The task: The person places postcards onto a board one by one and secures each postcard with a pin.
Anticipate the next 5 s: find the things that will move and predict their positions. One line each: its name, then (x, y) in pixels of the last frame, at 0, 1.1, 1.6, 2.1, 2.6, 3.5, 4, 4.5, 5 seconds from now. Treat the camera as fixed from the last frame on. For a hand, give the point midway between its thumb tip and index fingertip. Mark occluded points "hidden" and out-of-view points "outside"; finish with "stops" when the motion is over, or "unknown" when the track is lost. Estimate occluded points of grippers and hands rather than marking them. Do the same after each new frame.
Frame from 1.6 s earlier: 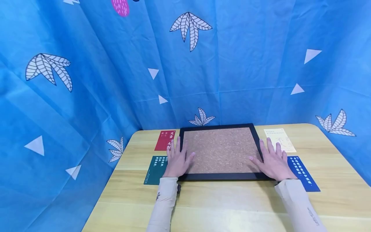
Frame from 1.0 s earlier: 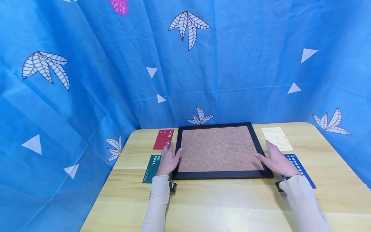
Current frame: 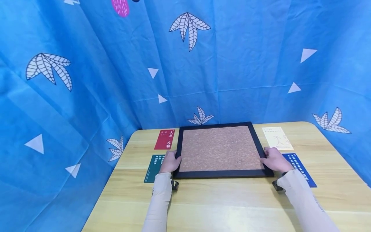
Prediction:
black-framed cork board: (219, 148) (219, 149) (220, 153) (221, 157) (222, 160) (223, 162) stops
left hand: (177, 154) (177, 157) (178, 160) (179, 164) (178, 167) (178, 166) (177, 164) stops
right hand: (260, 158) (260, 161) (262, 164) (264, 167) (267, 169) (271, 171) (269, 171) (269, 169) (278, 158)

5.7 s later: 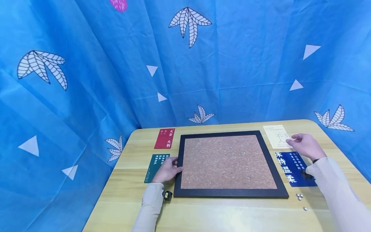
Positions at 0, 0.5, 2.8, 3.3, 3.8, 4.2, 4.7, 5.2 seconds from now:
cream postcard: (278, 137) (278, 137) hidden (279, 137) (279, 133) (274, 130) (264, 130) (253, 132)

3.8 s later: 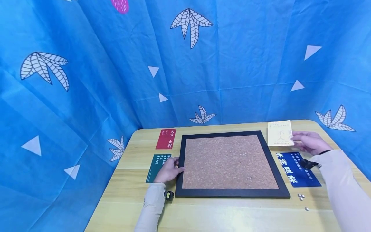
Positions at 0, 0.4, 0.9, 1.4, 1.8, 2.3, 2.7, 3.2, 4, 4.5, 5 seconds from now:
cream postcard: (280, 133) (276, 131) (265, 130) (255, 132) (246, 133) (236, 135) (229, 136) (221, 139) (211, 148) (210, 151) (209, 152)
right hand: (292, 136) (287, 133) (275, 132) (264, 134) (255, 134) (245, 137) (237, 138) (229, 141) (219, 149) (217, 153) (216, 152)

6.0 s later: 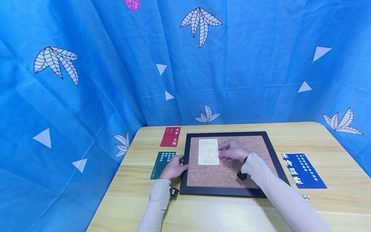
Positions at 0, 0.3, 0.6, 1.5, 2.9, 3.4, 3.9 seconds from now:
left hand: (184, 160) (185, 161) (185, 161) (185, 161) (194, 160) stops
right hand: (217, 152) (216, 152) (216, 152) (211, 152) (240, 145) (258, 147) (280, 155)

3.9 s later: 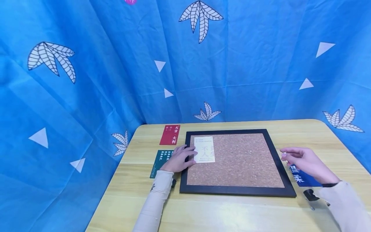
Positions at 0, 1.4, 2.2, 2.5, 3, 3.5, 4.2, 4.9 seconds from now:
silver thumbtack: (309, 195) (309, 195) (309, 197) (309, 197) (309, 197) (312, 188) (310, 180) (306, 177)
right hand: (281, 153) (308, 184) (305, 201) (307, 202) (308, 200) (310, 189) (308, 180) (309, 177)

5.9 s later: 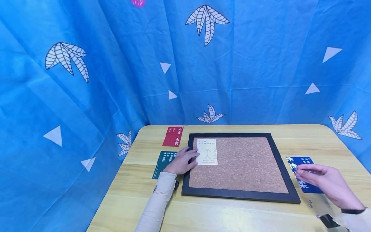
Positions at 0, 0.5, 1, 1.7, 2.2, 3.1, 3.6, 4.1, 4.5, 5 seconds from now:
silver thumbtack: (297, 169) (286, 159) (277, 152) (264, 140) (254, 136) (239, 133) (232, 133) (227, 133) (221, 133) (217, 135)
right hand: (296, 171) (285, 161) (278, 151) (262, 141) (252, 137) (238, 134) (232, 134) (225, 134) (219, 134) (219, 138)

